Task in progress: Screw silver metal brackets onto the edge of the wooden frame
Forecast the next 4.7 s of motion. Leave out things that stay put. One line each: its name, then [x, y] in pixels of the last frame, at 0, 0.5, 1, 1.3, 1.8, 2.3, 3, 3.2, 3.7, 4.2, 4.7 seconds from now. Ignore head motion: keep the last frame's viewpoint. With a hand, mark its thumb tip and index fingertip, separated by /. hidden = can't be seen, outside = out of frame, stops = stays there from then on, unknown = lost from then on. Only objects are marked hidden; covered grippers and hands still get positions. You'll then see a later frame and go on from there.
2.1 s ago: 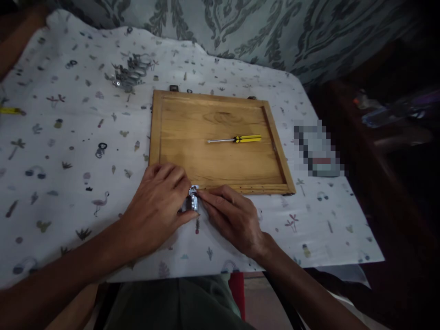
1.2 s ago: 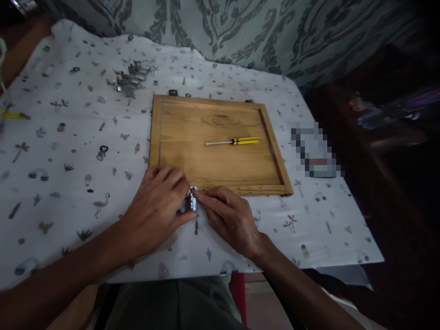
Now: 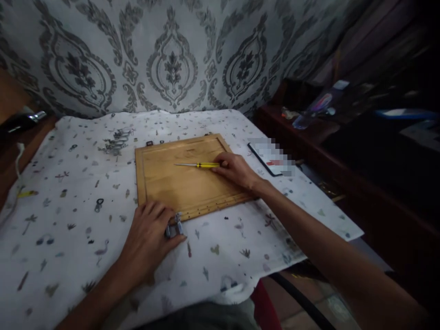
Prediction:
yellow and black screwdriver: [201, 165] [206, 176] [206, 195] [199, 199] [198, 199] [181, 210] [186, 208] [184, 209] [173, 208] [169, 208] [178, 208]
right hand: [211, 169]/[213, 167] [229, 146]/[218, 158] [223, 170]/[213, 182] [212, 179]/[205, 187] [210, 180]/[204, 188] [183, 200]/[185, 201] [189, 197]/[193, 200] [186, 198]/[192, 200] [167, 214]/[175, 207] [167, 211]/[167, 197] [172, 209]/[183, 202]

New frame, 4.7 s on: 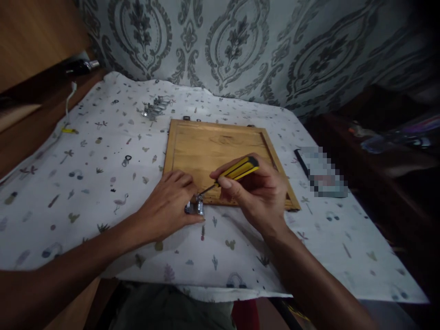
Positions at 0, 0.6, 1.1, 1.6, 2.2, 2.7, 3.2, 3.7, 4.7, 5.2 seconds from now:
right hand: [217, 177]/[224, 177] [222, 174]/[227, 179] [218, 181]/[225, 179] [218, 179]/[226, 181] [217, 181]/[226, 181] [224, 180]/[220, 169] [226, 181]/[224, 165] [231, 168]/[243, 168] [233, 168]/[243, 172] [224, 174]/[226, 163]

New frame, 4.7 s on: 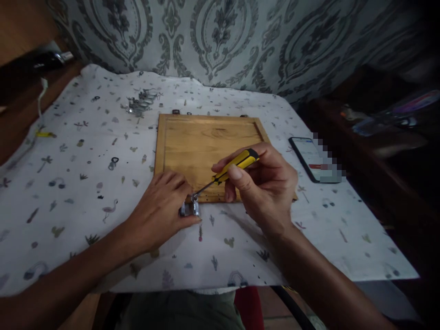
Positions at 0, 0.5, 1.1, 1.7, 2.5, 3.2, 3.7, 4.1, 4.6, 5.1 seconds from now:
yellow and black screwdriver: [223, 173] [211, 175] [202, 169] [212, 173] [220, 174] [221, 183] [226, 177] [222, 178] [221, 179] [220, 185]
right hand: [226, 166]/[237, 169] [216, 176]/[218, 161] [202, 164]/[199, 149] [218, 164]/[210, 143] [234, 159]/[228, 149] [224, 177]/[236, 163] [247, 158]/[250, 152] [237, 162]/[243, 156] [229, 168]/[239, 163] [230, 178]/[231, 170]

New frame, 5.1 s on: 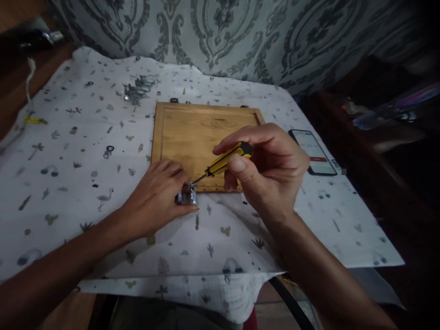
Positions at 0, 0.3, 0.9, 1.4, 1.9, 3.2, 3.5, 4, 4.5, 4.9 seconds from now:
yellow and black screwdriver: [217, 166] [229, 160] [225, 166] [227, 164] [222, 171] [218, 172] [217, 170] [218, 169] [233, 166] [228, 162]
right hand: [228, 157]/[230, 151] [255, 138]/[256, 142] [241, 139]/[246, 145] [244, 139]/[249, 148] [238, 153]/[239, 153] [236, 155]/[237, 149] [238, 151]/[233, 139] [239, 150]/[233, 139] [272, 140]/[256, 140] [256, 144]/[245, 141]

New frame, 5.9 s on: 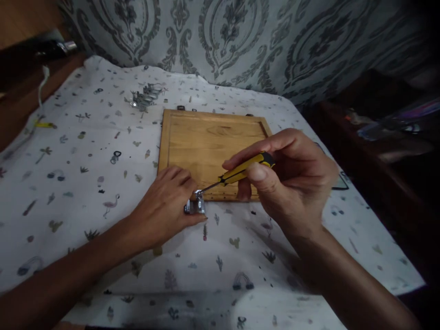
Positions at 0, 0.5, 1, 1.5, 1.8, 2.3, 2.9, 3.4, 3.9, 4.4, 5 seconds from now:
yellow and black screwdriver: [231, 176] [232, 172] [233, 174] [233, 177] [232, 173] [240, 170] [238, 176] [226, 175] [221, 173] [227, 176] [228, 179]
right hand: [247, 164]/[250, 156] [238, 163]/[240, 154] [244, 161]/[243, 151] [231, 168]/[251, 165] [240, 166]/[238, 144] [252, 160]/[266, 155] [250, 167]/[262, 159] [221, 171]/[241, 164] [221, 166]/[233, 161] [215, 181]/[232, 166] [219, 186]/[235, 168]

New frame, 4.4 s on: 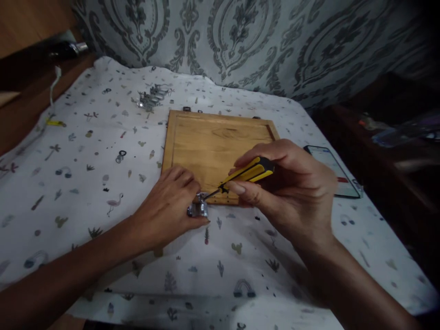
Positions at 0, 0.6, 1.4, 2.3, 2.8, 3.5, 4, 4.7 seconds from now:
right hand: [219, 186]/[237, 172] [224, 191]/[241, 174] [244, 167]/[257, 157] [222, 183]/[220, 167] [223, 180]/[236, 169] [239, 175]/[249, 164] [232, 179]/[244, 168] [230, 182]/[250, 167]

